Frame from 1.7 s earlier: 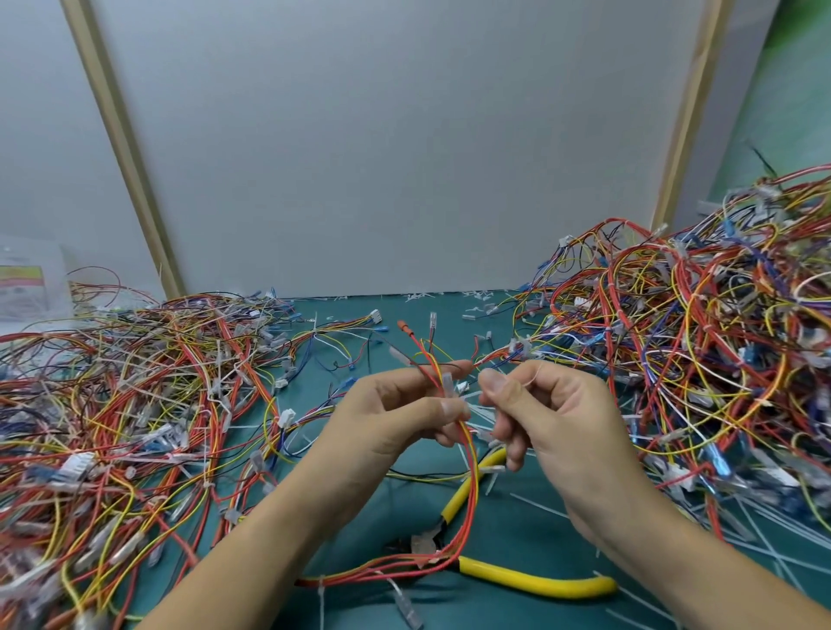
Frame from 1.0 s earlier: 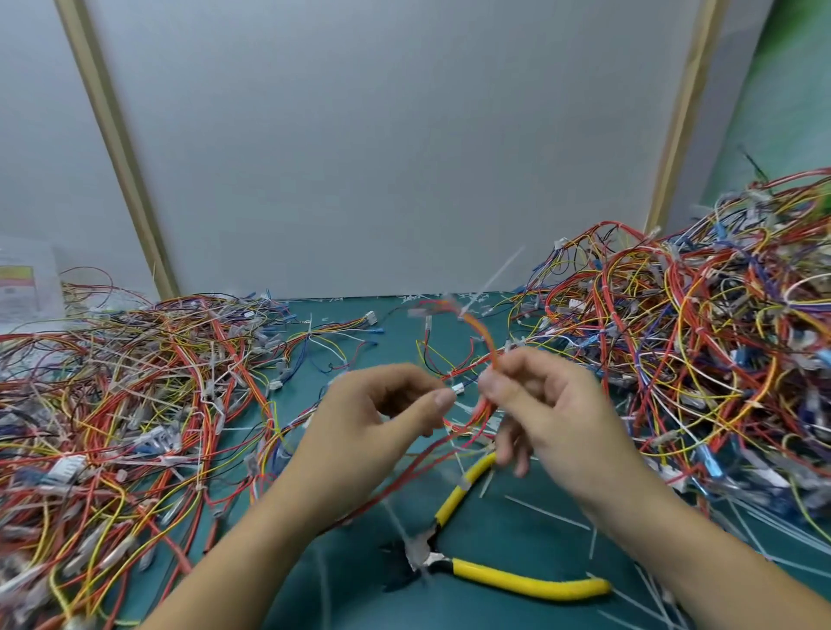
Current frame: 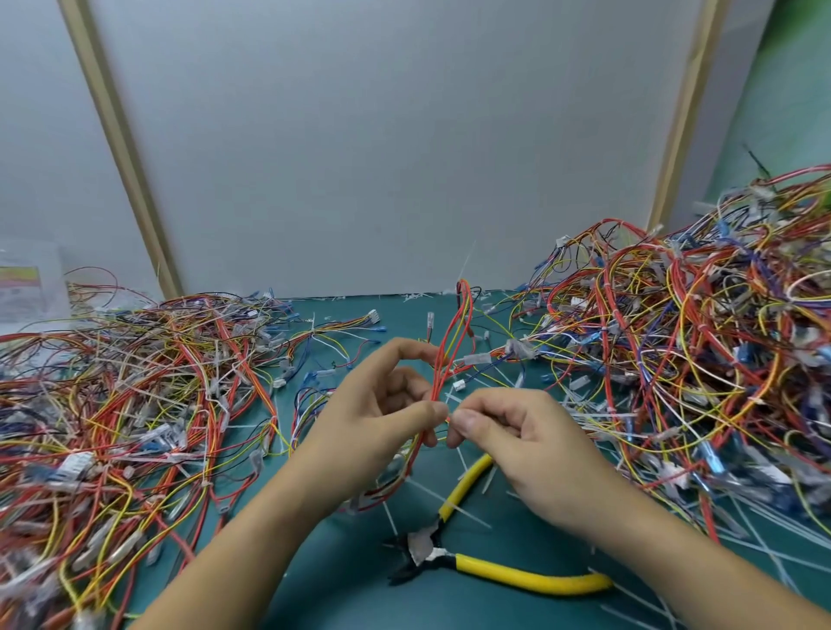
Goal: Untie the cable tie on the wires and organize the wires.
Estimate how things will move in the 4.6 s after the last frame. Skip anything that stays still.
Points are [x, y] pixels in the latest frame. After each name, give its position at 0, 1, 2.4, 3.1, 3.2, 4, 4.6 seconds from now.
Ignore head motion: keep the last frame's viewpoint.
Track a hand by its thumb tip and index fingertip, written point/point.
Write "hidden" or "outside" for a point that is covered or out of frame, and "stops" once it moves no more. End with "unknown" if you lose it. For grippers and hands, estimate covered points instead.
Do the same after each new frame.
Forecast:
red and yellow wire bundle with cable ties: [428, 422] [457, 415] [441, 411] [446, 417] [443, 429] [428, 415] [451, 408]
left hand: [443, 409]/[442, 366] [453, 418]/[459, 409] [461, 407]/[456, 356] [447, 396]/[453, 381] [446, 385]/[450, 394] [448, 393]/[448, 428] [440, 374]/[446, 397]
right hand: [456, 412]/[452, 444] [503, 365]/[487, 392] [459, 413]/[488, 447] [460, 432]/[509, 458] [448, 458]/[496, 474] [452, 409]/[486, 447] [489, 364]/[522, 415]

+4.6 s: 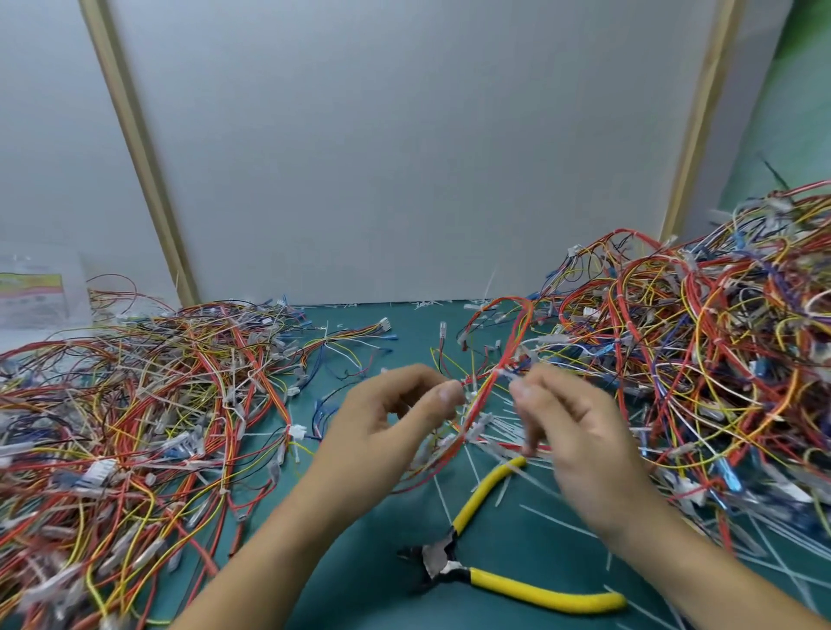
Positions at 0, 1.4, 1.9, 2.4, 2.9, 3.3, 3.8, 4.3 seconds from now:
red and yellow wire bundle with cable ties: [465, 422] [472, 509] [447, 513] [461, 522] [449, 527] [480, 500] [393, 440] [452, 406]
left hand: [454, 388]/[460, 410] [456, 436]/[486, 439] [452, 377]/[456, 389] [413, 349]/[444, 341] [422, 363]/[428, 327] [492, 451]/[471, 461] [429, 357]/[464, 381] [456, 401]/[468, 383]
right hand: [503, 379]/[536, 430] [486, 396]/[450, 399] [462, 461]/[444, 468] [478, 425]/[449, 443] [484, 417]/[462, 447] [527, 373]/[467, 366] [450, 426]/[435, 408] [478, 402]/[464, 431]

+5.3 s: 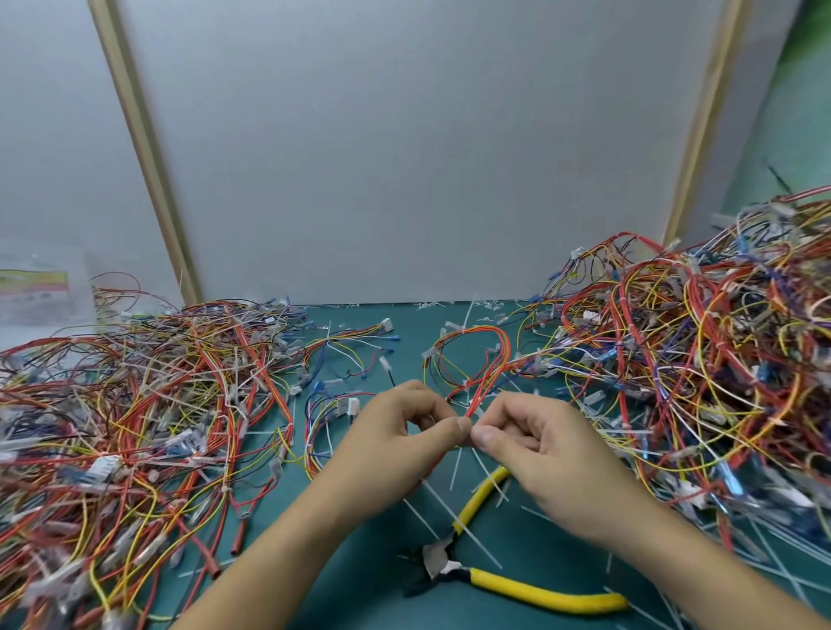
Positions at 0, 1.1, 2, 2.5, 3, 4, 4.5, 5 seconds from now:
red and yellow wire bundle with cable ties: [467, 413] [443, 395] [471, 408] [428, 373] [472, 410] [431, 380] [460, 383] [461, 386]
left hand: [469, 421]/[460, 444] [458, 398]/[448, 418] [458, 442]/[457, 443] [418, 367]/[438, 388] [448, 403]/[474, 418] [428, 379]/[417, 412] [363, 333]/[381, 336] [468, 403]/[461, 421]
right hand: [476, 426]/[481, 446] [497, 389]/[489, 383] [532, 368]/[513, 382] [476, 395]/[488, 401] [495, 423]/[502, 441] [467, 416]/[451, 391] [491, 406]/[484, 377] [479, 418]/[483, 404]

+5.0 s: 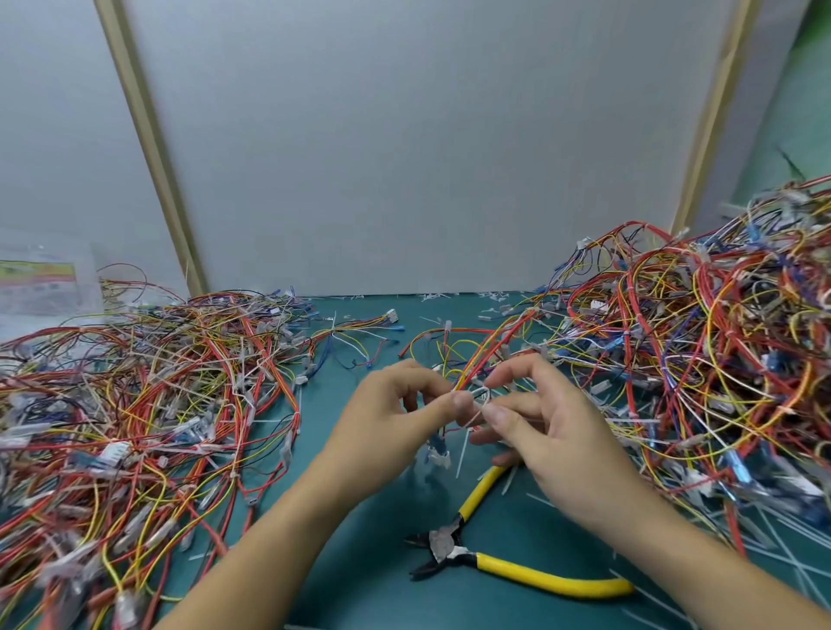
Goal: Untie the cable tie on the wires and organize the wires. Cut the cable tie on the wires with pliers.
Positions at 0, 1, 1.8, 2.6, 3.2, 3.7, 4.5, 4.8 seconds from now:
red and yellow wire bundle with cable ties: [467, 374] [486, 371] [471, 385] [466, 385] [438, 369] [451, 374] [431, 357] [442, 355]
yellow-handled cutting pliers: [488, 542] [488, 542] [488, 542] [488, 542] [488, 542] [488, 519] [551, 484] [500, 425]
left hand: [475, 391]/[468, 409] [452, 369]/[454, 361] [471, 414]/[466, 415] [464, 416]/[461, 417] [445, 404]/[431, 401] [455, 427]/[443, 416] [436, 390]/[422, 373] [453, 393]/[444, 376]
right hand: [485, 406]/[490, 391] [534, 372]/[532, 345] [503, 399]/[498, 380] [507, 391]/[504, 382] [505, 545]/[456, 506] [486, 505]/[439, 536] [549, 515]/[496, 466] [500, 392]/[454, 420]

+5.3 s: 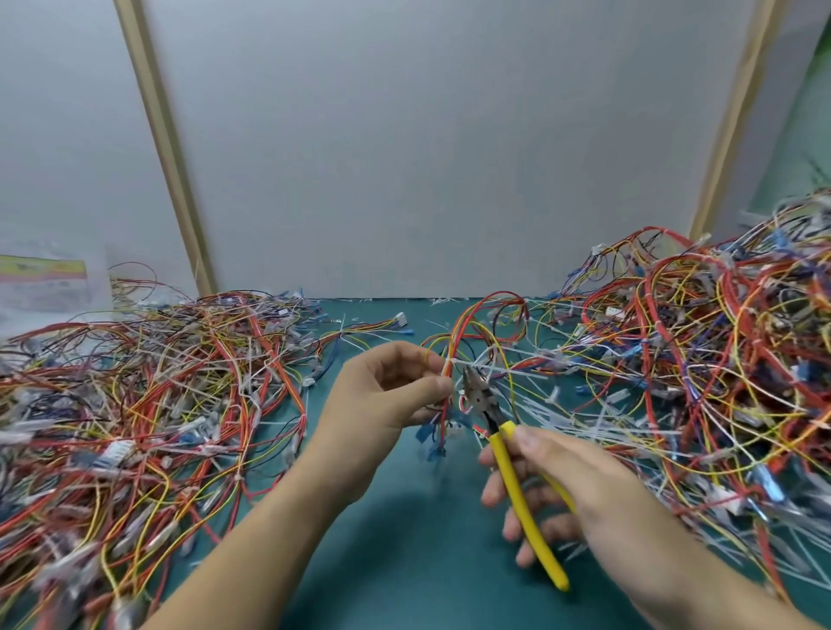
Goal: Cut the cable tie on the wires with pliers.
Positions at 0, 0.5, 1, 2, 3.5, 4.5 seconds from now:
red and yellow wire bundle with cable ties: [451, 357] [455, 353] [461, 357] [478, 381] [442, 438] [469, 473]
yellow-handled cutting pliers: [517, 461] [520, 459] [522, 461] [572, 400] [562, 395] [580, 400]
left hand: [451, 384]/[447, 369] [452, 386]/[444, 381] [455, 389]/[447, 383] [458, 411]/[461, 402] [443, 366]/[447, 372] [460, 424]/[491, 436]
right hand: [515, 431]/[478, 464] [521, 426]/[483, 460] [515, 416]/[480, 461] [528, 400]/[525, 402] [546, 426]/[519, 398] [541, 403]/[537, 394]

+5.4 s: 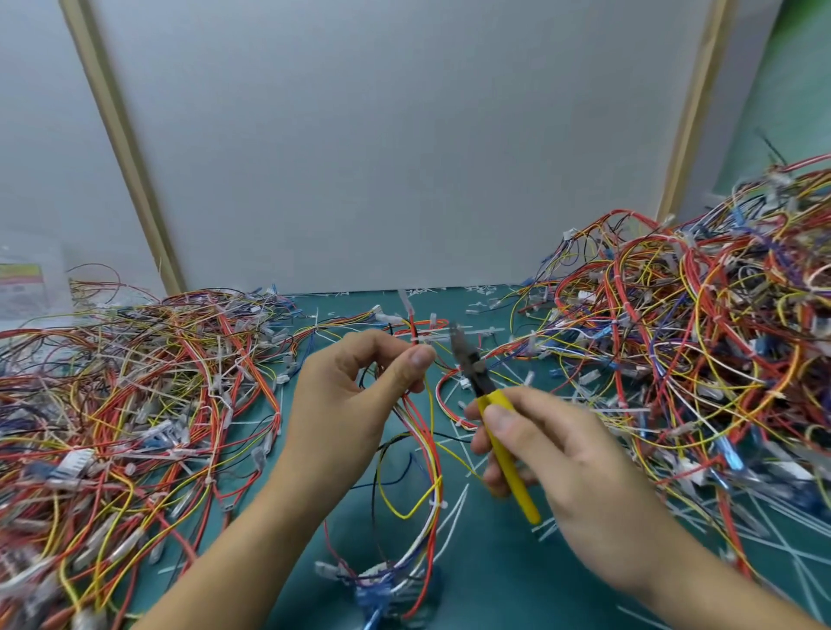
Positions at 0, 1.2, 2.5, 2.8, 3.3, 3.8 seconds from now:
red and yellow wire bundle with cable ties: [422, 448] [425, 451] [423, 445] [471, 465] [478, 470] [454, 463]
yellow-handled cutting pliers: [500, 422] [496, 437] [510, 419] [541, 387] [535, 404] [513, 404]
left hand: [428, 350]/[421, 379] [440, 351]/[426, 387] [436, 352]/[424, 387] [456, 380]/[439, 408] [491, 454]/[461, 405] [469, 409]/[458, 435]
right hand: [493, 417]/[464, 429] [481, 419]/[462, 456] [499, 402]/[470, 430] [500, 383]/[501, 387] [500, 408]/[498, 399] [493, 410]/[471, 398]

